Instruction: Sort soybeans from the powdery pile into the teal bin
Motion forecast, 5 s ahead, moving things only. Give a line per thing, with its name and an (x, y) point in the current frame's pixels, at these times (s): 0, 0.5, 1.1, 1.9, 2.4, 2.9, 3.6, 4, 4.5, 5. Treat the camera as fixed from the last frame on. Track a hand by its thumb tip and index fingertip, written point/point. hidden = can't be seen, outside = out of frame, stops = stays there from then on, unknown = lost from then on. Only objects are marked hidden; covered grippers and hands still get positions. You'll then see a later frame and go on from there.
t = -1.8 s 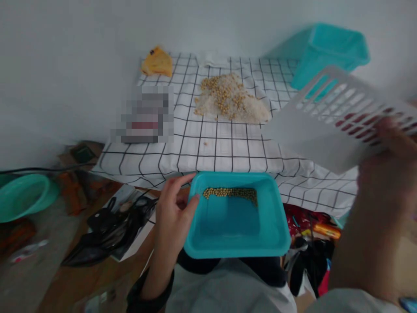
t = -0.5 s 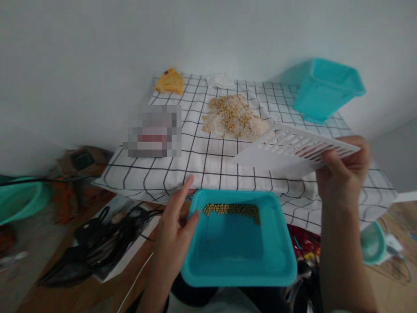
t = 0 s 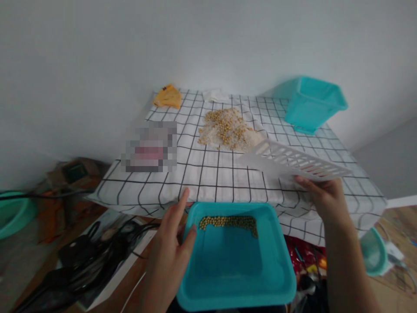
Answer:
white slotted plastic scraper: (292, 162) (319, 152) (322, 159) (317, 165) (301, 193) (313, 169) (273, 148) (270, 152) (270, 152) (268, 156)
right hand: (291, 181)/(290, 176) (320, 173)/(323, 173) (322, 177)/(326, 180) (316, 183)/(319, 180) (301, 212)/(300, 206) (308, 195)/(309, 192) (280, 166)/(277, 166) (277, 170)/(274, 169) (277, 170)/(276, 173) (273, 172)/(269, 169)

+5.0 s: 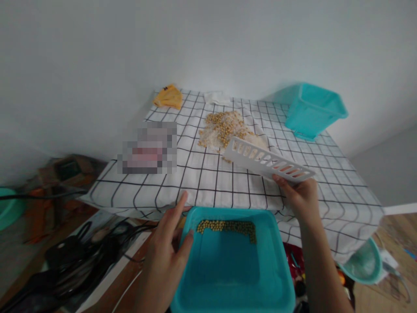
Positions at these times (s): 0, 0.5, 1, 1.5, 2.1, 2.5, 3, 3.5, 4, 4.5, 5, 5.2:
white slotted plastic scraper: (268, 161) (264, 169) (263, 187) (274, 155) (294, 143) (296, 145) (268, 143) (246, 144) (250, 142) (253, 141) (247, 150) (246, 147)
shallow teal bin with soybeans: (231, 261) (231, 261) (231, 261) (231, 261) (232, 259) (232, 248) (233, 238) (232, 240) (229, 245) (234, 265) (229, 263) (225, 266)
left hand: (190, 225)/(185, 194) (190, 225)/(185, 194) (189, 226)/(184, 194) (191, 224)/(185, 193) (190, 225)/(185, 191) (190, 224)/(187, 188) (191, 219)/(193, 184) (191, 219)/(197, 184) (187, 223)/(191, 186) (193, 231)/(187, 189) stops
right hand: (274, 177)/(270, 174) (269, 182)/(266, 179) (271, 193)/(268, 195) (283, 175)/(279, 162) (298, 165)/(296, 151) (298, 168)/(300, 157) (277, 162)/(278, 154) (263, 160)/(262, 150) (265, 155)/(263, 148) (266, 156)/(265, 152) (261, 159)/(260, 156) (262, 160)/(259, 152)

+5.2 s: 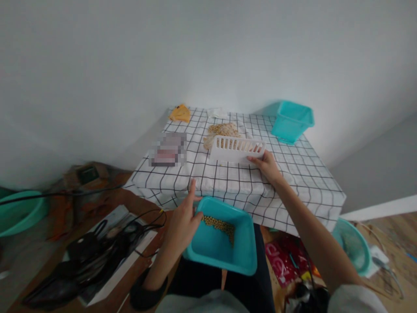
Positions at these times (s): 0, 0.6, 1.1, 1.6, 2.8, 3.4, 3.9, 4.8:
white slotted plastic scraper: (237, 150) (236, 152) (237, 159) (234, 156) (235, 153) (235, 152) (258, 148) (259, 169)
shallow teal bin with soybeans: (221, 235) (230, 227) (230, 225) (229, 230) (229, 226) (229, 224) (225, 221) (225, 221)
left hand: (198, 211)/(193, 180) (198, 208)/(194, 180) (197, 208)/(191, 190) (200, 205)/(189, 187) (204, 205)/(194, 181) (204, 204)/(195, 180) (202, 204)/(198, 180) (200, 207)/(198, 179)
right hand: (248, 159)/(246, 153) (248, 160)/(247, 153) (247, 164)/(245, 162) (246, 161)/(245, 158) (247, 161)/(245, 155) (248, 161)/(247, 154) (266, 160)/(267, 156) (271, 179)/(269, 170)

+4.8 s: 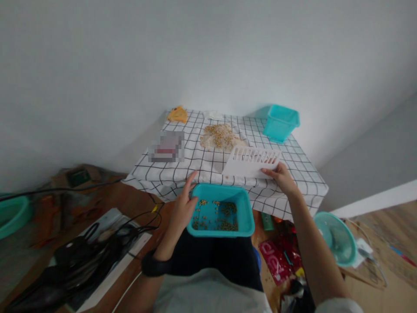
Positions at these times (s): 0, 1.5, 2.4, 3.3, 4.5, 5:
white slotted plastic scraper: (251, 163) (268, 135) (263, 139) (265, 139) (254, 136) (250, 133)
shallow teal bin with soybeans: (220, 210) (218, 217) (219, 216) (221, 218) stops
right hand: (262, 171)/(260, 164) (271, 147)/(274, 142) (268, 149)/(269, 144) (269, 150)/(271, 145) (259, 144)/(260, 142) (256, 142)/(257, 139)

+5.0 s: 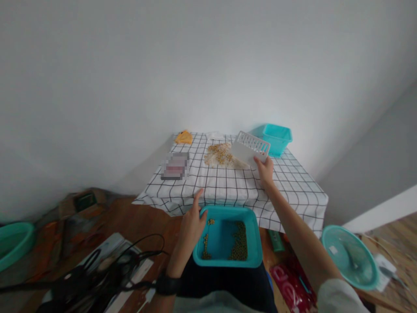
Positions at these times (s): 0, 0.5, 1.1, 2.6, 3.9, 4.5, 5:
white slotted plastic scraper: (250, 150) (252, 152) (249, 154) (245, 158) (240, 164) stops
right hand: (255, 157)/(256, 154) (260, 159)/(260, 156) (257, 162)/(257, 159) (254, 166)/(253, 162) (250, 169)/(249, 164) stops

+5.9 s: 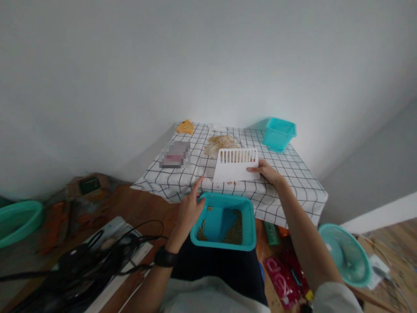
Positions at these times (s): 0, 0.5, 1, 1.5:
white slotted plastic scraper: (236, 164) (241, 156) (261, 147) (260, 151)
right hand: (248, 172)/(244, 166) (252, 163)/(250, 158) (266, 155)/(264, 153) (263, 157)/(261, 154)

